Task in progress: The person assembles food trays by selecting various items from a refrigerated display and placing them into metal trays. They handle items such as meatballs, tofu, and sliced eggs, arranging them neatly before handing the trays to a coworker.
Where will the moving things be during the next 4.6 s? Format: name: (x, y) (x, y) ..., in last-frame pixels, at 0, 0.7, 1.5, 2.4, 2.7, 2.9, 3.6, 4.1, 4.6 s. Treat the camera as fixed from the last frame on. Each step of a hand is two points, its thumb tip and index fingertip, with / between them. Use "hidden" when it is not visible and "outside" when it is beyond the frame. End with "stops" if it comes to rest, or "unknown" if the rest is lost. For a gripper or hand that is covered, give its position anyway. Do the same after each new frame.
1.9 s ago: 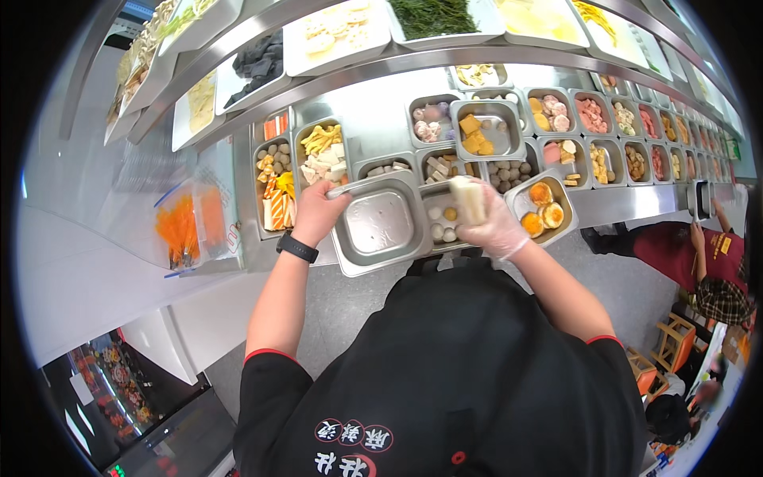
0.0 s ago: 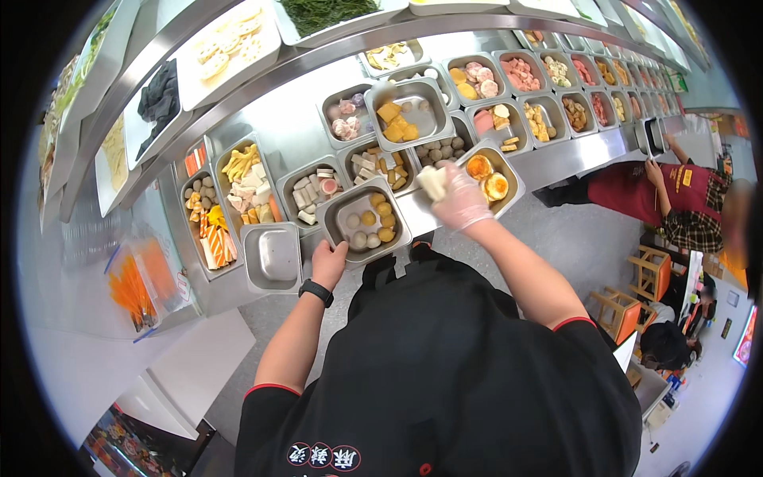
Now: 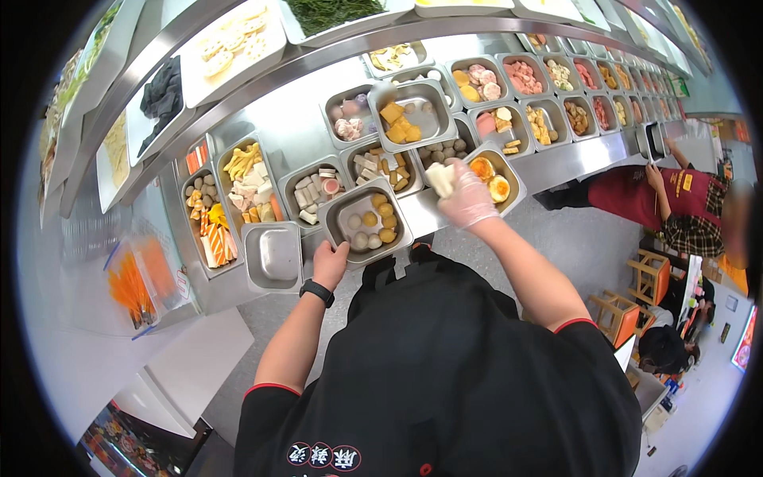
square steel pan with white and yellow balls: (366, 222) (361, 222) (364, 233) (238, 285) (243, 266) (253, 250) (263, 232) (258, 253) (247, 249)
bunch of white food sticks: (441, 180) (404, 111) (410, 117) stops
cluster of white fish balls: (362, 234) (357, 233) hidden hidden hidden hidden hidden hidden (228, 267)
cluster of yellow fish balls: (384, 217) (392, 214) hidden hidden hidden hidden hidden hidden (274, 283)
left hand: (345, 243)/(340, 251) (367, 249)/(371, 254) (367, 249)/(390, 237) (252, 293)/(219, 295) (256, 275)/(220, 273) (260, 268)/(213, 261) (268, 265)/(216, 259) (264, 266)/(224, 271) (271, 299)/(258, 259)
right hand: (446, 192)/(449, 163) (392, 133)/(403, 106) (376, 259)/(364, 248) (236, 313)/(230, 288) (238, 280)/(230, 280) (240, 278)/(231, 288) (252, 276)/(240, 288) (250, 273)/(243, 293) (276, 278)/(256, 249)

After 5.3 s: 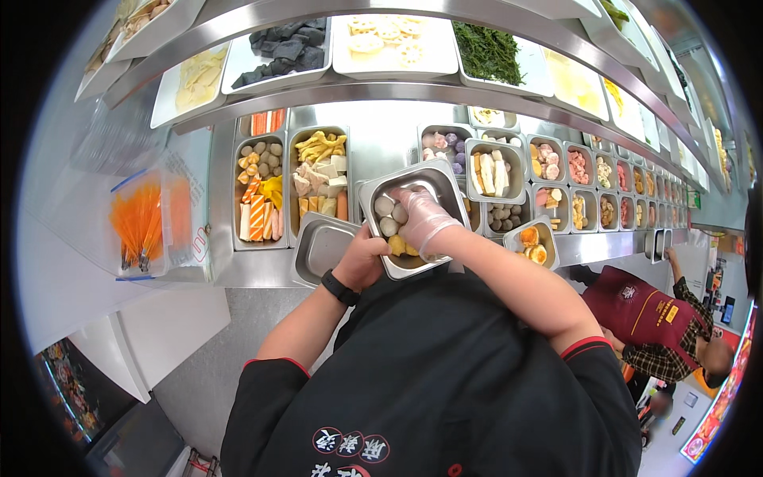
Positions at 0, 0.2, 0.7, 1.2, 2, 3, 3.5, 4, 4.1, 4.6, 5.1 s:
square steel pan with white and yellow balls: (414, 218) (410, 212) (413, 209) (413, 212) (409, 225) (409, 224) (426, 231) (415, 228) (414, 226) (405, 223) (406, 228)
cluster of white fish balls: (390, 215) (389, 210) (389, 206) (387, 212) (387, 225) (388, 223) (394, 218) (394, 242) (393, 250) (388, 241) (386, 246)
cluster of yellow fish balls: (401, 246) (398, 241) (401, 231) (399, 240) (404, 254) (404, 253) (410, 268) (406, 263) (407, 269) (407, 250) (396, 268)
left hand: (389, 248)/(401, 210) (385, 246)/(397, 209) (384, 245)/(397, 202) (387, 251)/(401, 206) (384, 265)/(397, 218) (383, 262)/(400, 217) (393, 265)/(409, 224) (386, 265)/(404, 224) (385, 264)/(404, 223) (377, 260)/(393, 222) (370, 257)/(393, 229)
right hand: (407, 225)/(392, 192) (406, 222)/(394, 189) (405, 228)/(402, 184) (402, 249)/(408, 198) (426, 247)/(418, 215) (432, 244)/(427, 230) (399, 234)/(401, 216) (402, 251)/(390, 236) (405, 254)/(391, 243) (414, 238)/(404, 216) (397, 259)/(397, 231)

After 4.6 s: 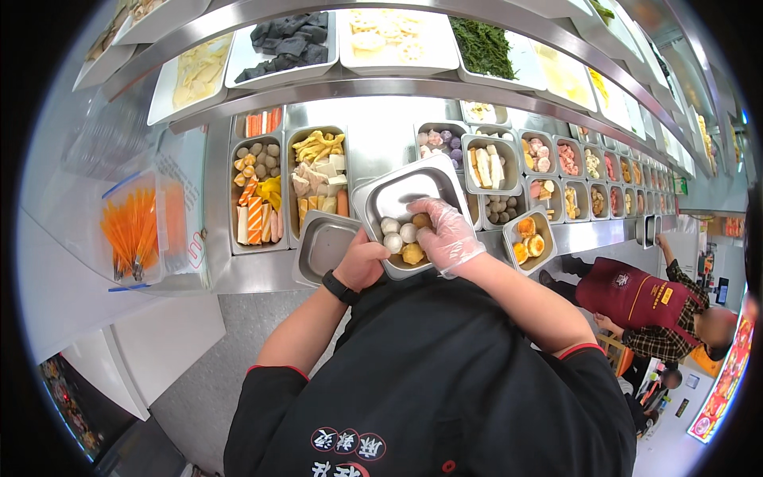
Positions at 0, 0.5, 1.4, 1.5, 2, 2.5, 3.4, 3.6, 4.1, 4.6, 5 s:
bunch of white food sticks: (486, 167) (486, 167) (476, 168) (474, 168) (477, 161) (451, 177) (424, 188) (423, 191) (406, 208) (409, 209) (423, 199)
cluster of white fish balls: (396, 234) (394, 239) (398, 243) (401, 245) (402, 238) (412, 224) (406, 230) (408, 232) (394, 247) (398, 247) (403, 242)
cluster of yellow fish balls: (416, 242) (405, 260) (422, 241) (424, 243) (426, 235) (432, 225) (428, 232) (430, 234) (417, 245) (421, 244) (425, 242)
left hand: (385, 254)/(399, 215) (379, 251)/(399, 222) (384, 256)/(391, 231) (388, 255)/(393, 231) (390, 249)/(395, 228) (402, 238)/(405, 214) (401, 244)/(401, 215) (405, 246)/(403, 217) (390, 260)/(385, 233) (394, 261)/(388, 235) (401, 256)/(397, 228)
right hand: (422, 230)/(411, 208) (406, 251)/(404, 224) (470, 175)/(494, 162) (471, 177)/(493, 163) (478, 167)/(490, 154) (456, 193)/(464, 162) (434, 194)/(445, 182) (435, 200)/(444, 194) (466, 167)/(469, 158) (481, 156)/(486, 148) (438, 194)/(439, 188)

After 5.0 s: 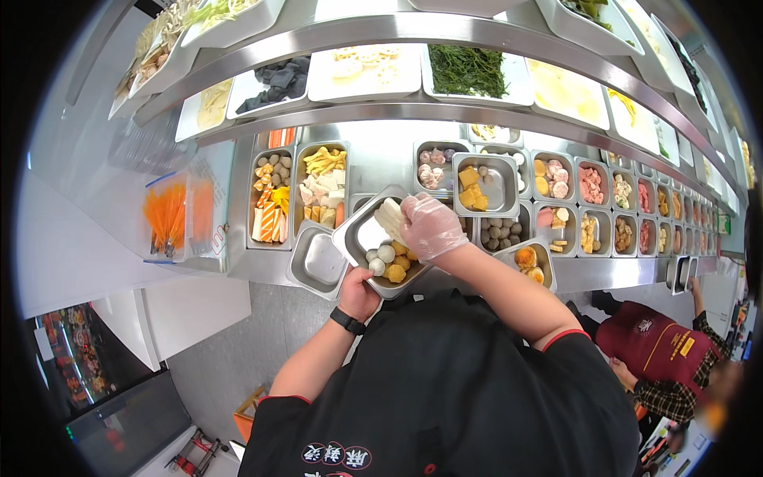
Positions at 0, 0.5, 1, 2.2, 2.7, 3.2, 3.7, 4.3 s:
square steel pan with white and yellow balls: (390, 241) (380, 243) (379, 250) (389, 238) (390, 237) (403, 232) (403, 235) (395, 236)
bunch of white food sticks: (395, 221) (391, 226) (391, 233) (402, 220) (402, 219) (429, 209) (430, 213) (408, 219)
handful of golden tofu cubes: (472, 188) (472, 188) (463, 180) (473, 190) (480, 184) (381, 222) (372, 233) (370, 229)
left hand: (372, 271)/(377, 245) (360, 272)/(369, 250) (362, 278)/(370, 257) (369, 265)/(375, 242) (373, 267)/(375, 242) (386, 259)/(394, 239) (382, 261)/(390, 238) (377, 264)/(385, 239)
right hand: (403, 218)/(406, 212) (460, 187)/(456, 179) (472, 196)/(469, 170) (477, 200)/(473, 187) (481, 189)/(484, 174) (383, 237)/(378, 207) (389, 232)/(376, 209) (455, 174)/(445, 164)

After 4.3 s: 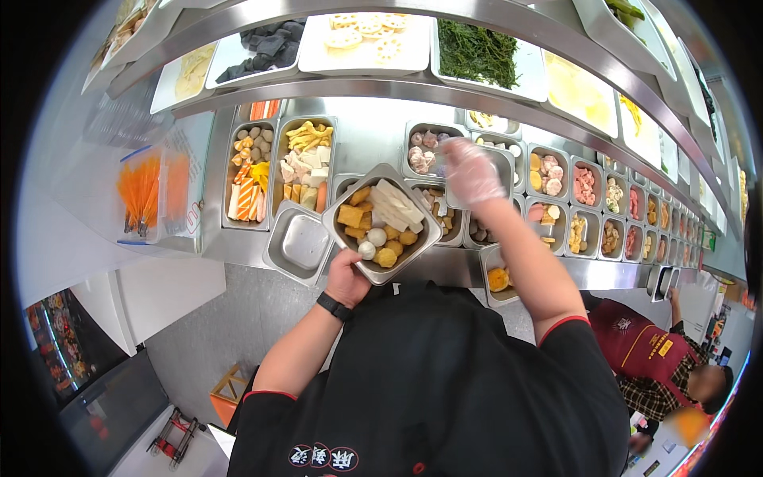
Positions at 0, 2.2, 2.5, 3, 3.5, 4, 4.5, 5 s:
square steel pan with white and yellow balls: (381, 223) (369, 129) (372, 131) (374, 130) (373, 139) (372, 147) stops
bunch of white food sticks: (396, 205) (370, 118) (371, 119) (381, 118) (373, 125) (373, 135) stops
handful of golden tofu cubes: (355, 215) (349, 133) (352, 136) (360, 140) (354, 145) (353, 157) stops
cluster of white fish balls: (372, 242) (373, 141) (376, 143) (380, 141) (376, 154) (376, 164) stops
cluster of yellow fish balls: (395, 247) (387, 138) (389, 139) (394, 137) (391, 144) (389, 154) stops
left hand: (360, 252)/(370, 224) (366, 148)/(370, 141) (371, 149)/(371, 144) (367, 111)/(366, 116) (363, 109)/(369, 112) (363, 119)/(371, 120) (361, 114)/(367, 109) (268, 230)/(261, 234)
right hand: (451, 162)/(441, 150) (510, 281)/(517, 265) (507, 299)/(517, 283) (504, 329)/(517, 315) (482, 358)/(495, 346) (476, 360)/(490, 348) (473, 371)/(489, 361) (508, 310)/(519, 313)

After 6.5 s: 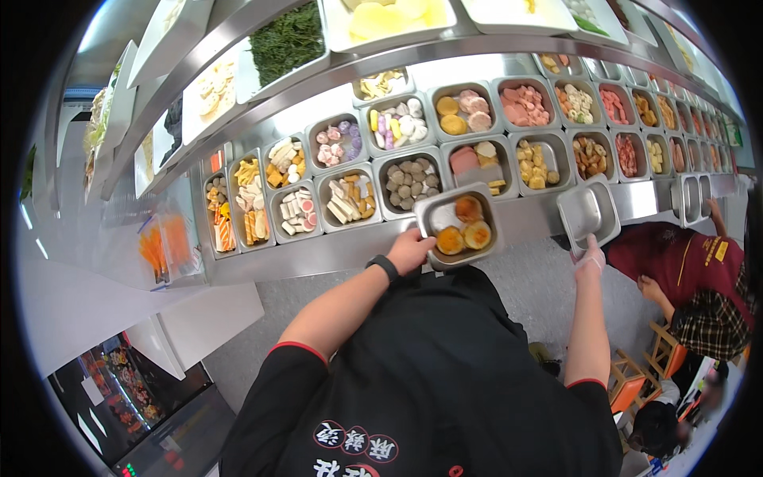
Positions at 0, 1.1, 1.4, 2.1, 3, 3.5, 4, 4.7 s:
empty square steel pan: (588, 215) (648, 198) hidden hidden hidden hidden hidden hidden
square steel pan with fried eggs: (459, 227) (476, 225) stops
long rectangular steel pan: (383, 85) (377, 95) (387, 156) (365, 264) (315, 264) (322, 255) (329, 240) (337, 241)
yellow corn cob slice: hidden hidden (386, 102) (380, 222) (341, 250) (346, 246) (356, 234) (364, 235)
pile of tan food strips: (380, 83) (372, 94) (379, 182) (358, 296) (304, 294) (301, 277) (310, 264) (303, 284)
left hand: (434, 240)/(434, 241) (357, 99)/(354, 102) (352, 202)/(351, 208) (350, 315)/(355, 313) (297, 300)/(301, 301) (288, 281)/(292, 278) (294, 268)/(298, 266) (302, 268)/(307, 270)
right hand: (590, 233)/(587, 238) (529, 326)/(541, 325) (469, 263)/(475, 245) (388, 275)/(372, 255) (370, 211)/(372, 200) (480, 351)/(489, 339) (491, 353)/(492, 320) (330, 289)/(324, 269)

